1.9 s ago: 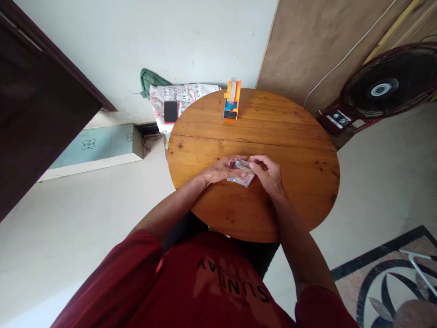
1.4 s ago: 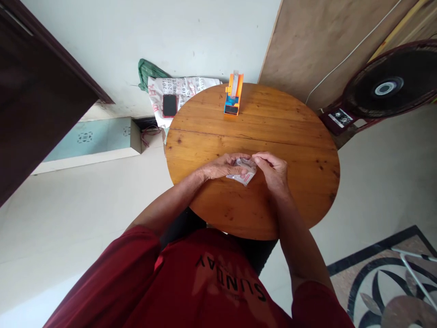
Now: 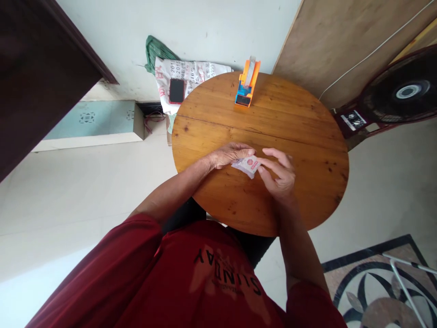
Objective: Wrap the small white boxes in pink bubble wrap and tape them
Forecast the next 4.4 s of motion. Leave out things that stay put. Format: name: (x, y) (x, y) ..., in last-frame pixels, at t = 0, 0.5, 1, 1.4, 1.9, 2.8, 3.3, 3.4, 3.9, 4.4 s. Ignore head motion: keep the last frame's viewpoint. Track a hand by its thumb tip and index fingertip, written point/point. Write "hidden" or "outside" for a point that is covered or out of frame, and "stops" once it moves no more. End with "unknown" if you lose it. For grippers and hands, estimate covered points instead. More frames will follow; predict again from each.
small white box in pink bubble wrap: (248, 165) (252, 159) (259, 158) stops
left hand: (257, 151)/(256, 155) (253, 141)/(254, 146) (258, 160)/(257, 145) (258, 163)/(259, 153) (257, 164)/(259, 154) (258, 163)/(260, 153) (258, 164)/(258, 154) (258, 164)/(258, 154) (255, 168)/(259, 138) (255, 167)/(263, 147)
right hand: (261, 167)/(256, 160) (251, 167)/(263, 145) (254, 166)/(266, 146) (266, 152)/(266, 149) (266, 143)/(264, 147) (268, 150)/(263, 153) (272, 158)/(263, 157) (290, 151)/(280, 150) (270, 168)/(271, 147) (260, 172)/(261, 148)

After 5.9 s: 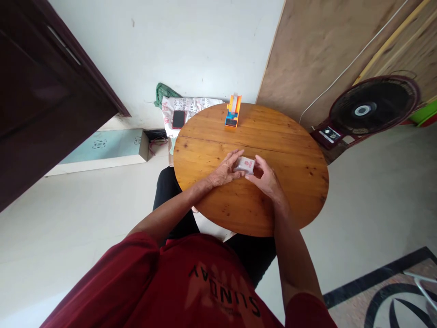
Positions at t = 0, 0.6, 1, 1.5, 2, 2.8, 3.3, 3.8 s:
left hand: (245, 173)/(244, 152) (242, 170)/(241, 154) (230, 168)/(232, 156) (240, 170)/(236, 154) (246, 167)/(242, 158) (249, 167)/(246, 160) (250, 167)/(246, 160) (248, 160)/(245, 156)
right hand: (248, 175)/(254, 155) (249, 175)/(251, 159) (253, 177)/(255, 161) (252, 172)/(256, 156) (248, 156)/(247, 153) (254, 153)/(251, 157) stops

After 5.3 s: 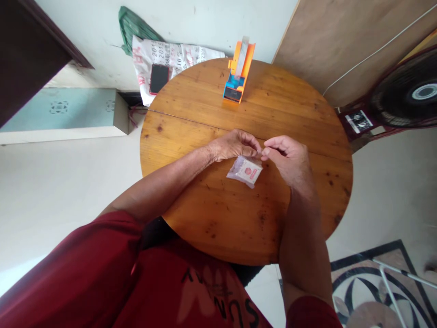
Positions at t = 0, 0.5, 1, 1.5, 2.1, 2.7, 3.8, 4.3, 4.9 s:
left hand: (259, 156)/(261, 153) (263, 155)/(261, 153) (262, 152)/(260, 152) (261, 155)/(260, 153) (257, 155)/(260, 153) (254, 152)/(260, 152) (251, 179)/(253, 172) (251, 178)/(255, 172) (248, 183)/(246, 172)
right hand: (264, 151)/(264, 147) (266, 149)/(265, 147) (268, 148)/(260, 150) (262, 151)/(258, 156) (272, 145)/(266, 149) (264, 150)/(261, 154) (260, 158)/(257, 161) (258, 162)/(252, 168) (275, 189)/(265, 174)

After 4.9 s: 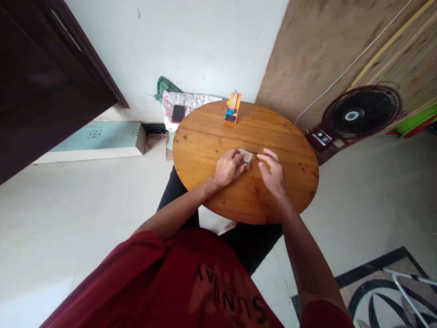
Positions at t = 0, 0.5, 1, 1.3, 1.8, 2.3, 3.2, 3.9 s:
left hand: (244, 165)/(243, 159) (234, 167)/(237, 152) (234, 167)/(234, 151) (233, 166)/(237, 149) (233, 163)/(231, 146) (235, 165)/(234, 146) (230, 164)/(230, 146) (233, 162)/(239, 154)
right hand: (260, 163)/(254, 156) (244, 168)/(257, 151) (243, 168)/(253, 152) (243, 168)/(253, 153) (241, 170)/(253, 153) (238, 165)/(249, 150) (239, 166)/(250, 148) (241, 153)/(242, 146)

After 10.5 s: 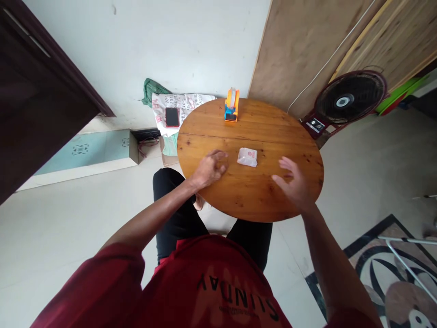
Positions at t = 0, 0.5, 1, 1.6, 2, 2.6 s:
left hand: (226, 164)/(229, 156) (244, 159)/(245, 147) (246, 162)/(246, 145) (226, 141)/(227, 140) (234, 149)/(236, 144) (212, 233)/(219, 217)
right hand: (273, 176)/(281, 158) (248, 164)/(253, 146) (248, 164)/(251, 145) (258, 156)/(257, 150) (261, 155)/(259, 151) (262, 151)/(262, 151)

